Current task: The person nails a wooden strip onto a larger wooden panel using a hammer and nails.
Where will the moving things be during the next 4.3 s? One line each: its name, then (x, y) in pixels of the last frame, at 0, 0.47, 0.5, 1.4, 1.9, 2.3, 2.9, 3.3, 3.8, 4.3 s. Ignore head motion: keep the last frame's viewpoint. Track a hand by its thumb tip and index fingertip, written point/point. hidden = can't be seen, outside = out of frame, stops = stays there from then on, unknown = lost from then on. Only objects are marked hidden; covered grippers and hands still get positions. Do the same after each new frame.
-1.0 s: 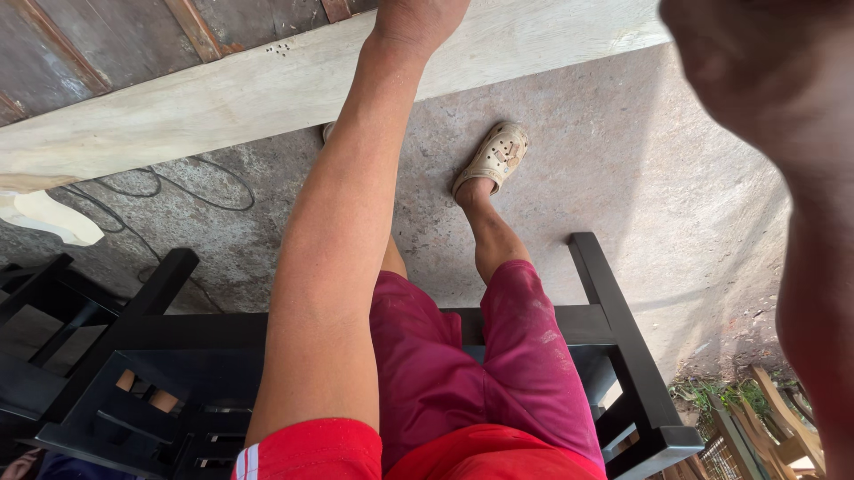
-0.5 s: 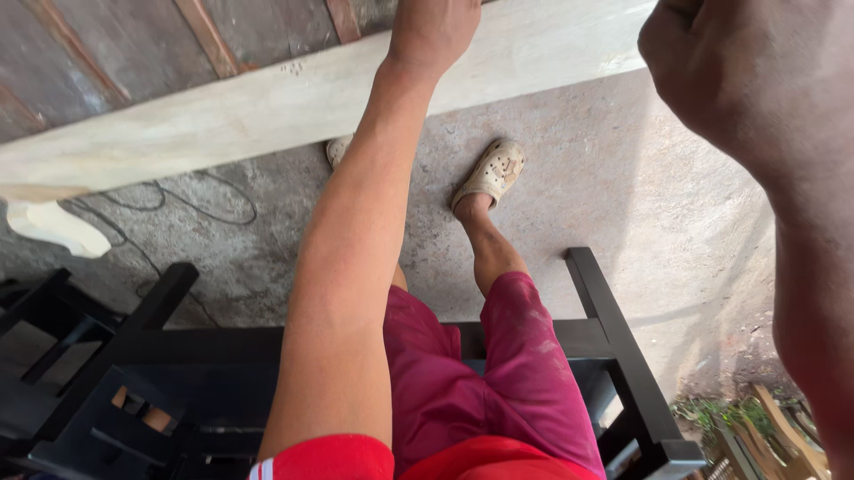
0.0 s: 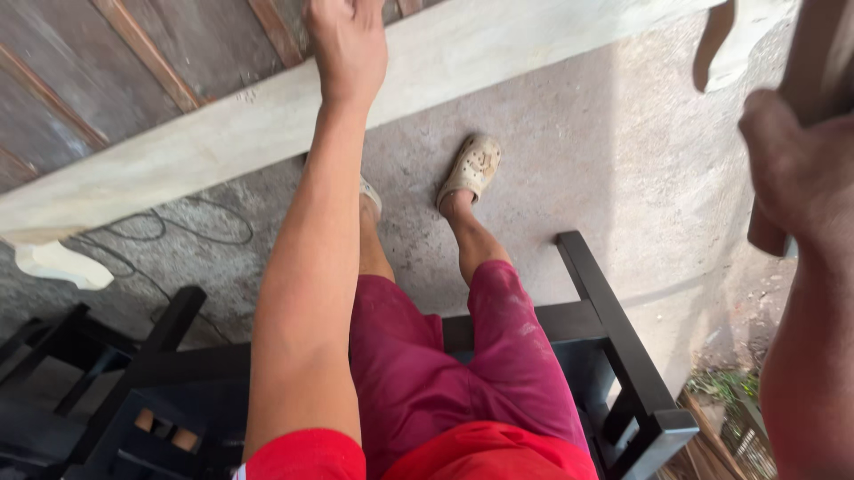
claw hammer with wooden handle: (809, 83) (624, 203) (612, 198) (566, 70) (791, 99) outside (567, 7) outside outside outside
thin metal nail punch: hidden (389, 34) (389, 43) (301, 111) (396, 235) (400, 246) (297, 275) (133, 229) (121, 47) outside
left hand: outside (419, 47)/(414, 40) (418, 52)/(412, 45) (328, 144)/(318, 145) (417, 243)/(415, 249) (422, 256)/(419, 255) (316, 292)/(309, 292) (154, 254)/(143, 250) (117, 127)/(102, 101) outside
right hand: (752, 100)/(778, 78) (620, 240)/(650, 176) (608, 234)/(639, 169) (596, 124)/(588, 28) (833, 148)/(810, 66) (852, 143)/outside (604, 60)/outside (470, 16)/outside (153, 66)/(180, 52) outside

